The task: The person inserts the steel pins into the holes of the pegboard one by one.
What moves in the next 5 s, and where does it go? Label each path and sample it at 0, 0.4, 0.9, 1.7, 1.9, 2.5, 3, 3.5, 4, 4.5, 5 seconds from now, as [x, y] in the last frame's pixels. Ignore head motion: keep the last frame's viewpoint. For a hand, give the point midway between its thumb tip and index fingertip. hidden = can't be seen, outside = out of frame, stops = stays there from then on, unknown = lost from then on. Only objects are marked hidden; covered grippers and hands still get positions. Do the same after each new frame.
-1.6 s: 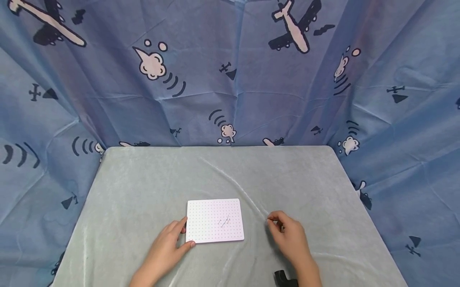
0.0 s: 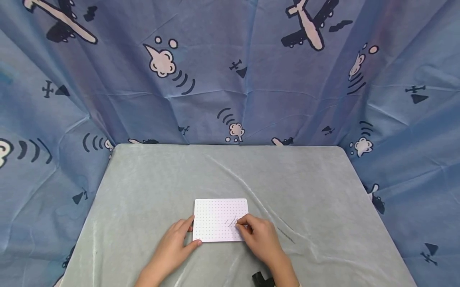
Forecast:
thin steel pin: hidden hidden hidden hidden hidden hidden hidden [284, 221] [283, 216] [275, 215] [255, 215]
right hand: [245, 226] [245, 226] [244, 227] [270, 219] [286, 217] [292, 221] [291, 222] [291, 222] [292, 218] [284, 216] [264, 216]

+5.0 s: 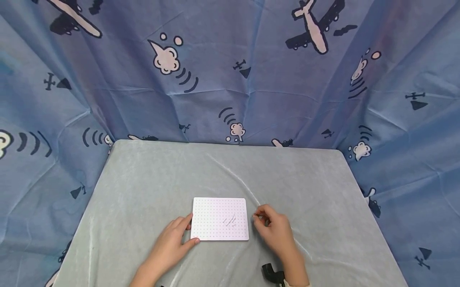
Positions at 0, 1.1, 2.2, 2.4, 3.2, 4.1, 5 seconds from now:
thin steel pin: [254, 215] [237, 217] stops
right hand: [263, 216] [247, 217] [245, 217] [245, 217] [267, 211] [285, 228] [284, 230]

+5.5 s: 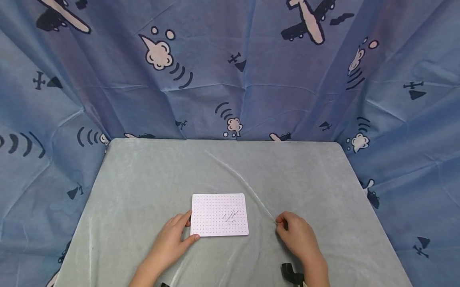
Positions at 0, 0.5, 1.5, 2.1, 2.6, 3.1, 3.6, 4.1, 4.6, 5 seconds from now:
thin steel pin: [276, 222] [272, 218] [241, 214] [237, 214] stops
right hand: [285, 223] [282, 220] [251, 216] [247, 216] [246, 217] [246, 217] [254, 216] [279, 217] [287, 224] [286, 226]

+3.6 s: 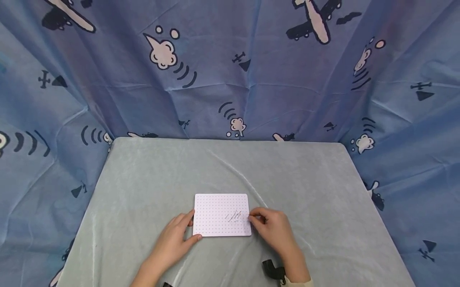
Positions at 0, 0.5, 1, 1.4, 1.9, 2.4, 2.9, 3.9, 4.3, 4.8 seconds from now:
thin steel pin: hidden hidden hidden hidden hidden [279, 225] [279, 225] [259, 216] [248, 215] [242, 214]
right hand: [256, 217] [282, 217] [290, 225] [289, 226] [288, 227] [289, 228] [290, 228] [268, 218] [258, 216] [252, 217]

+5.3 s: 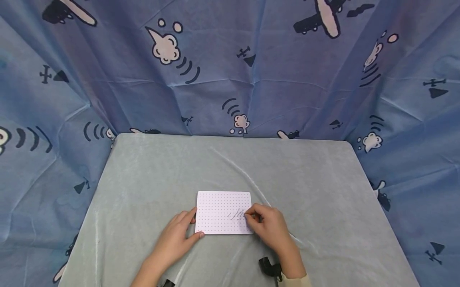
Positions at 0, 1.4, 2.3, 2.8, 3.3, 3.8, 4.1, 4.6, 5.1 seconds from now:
thin steel pin: hidden hidden hidden hidden hidden [283, 226] [280, 226] [282, 220] [259, 214]
right hand: [255, 216] [286, 216] [293, 227] [293, 227] [293, 227] [292, 228] [292, 229] [292, 222] [268, 216]

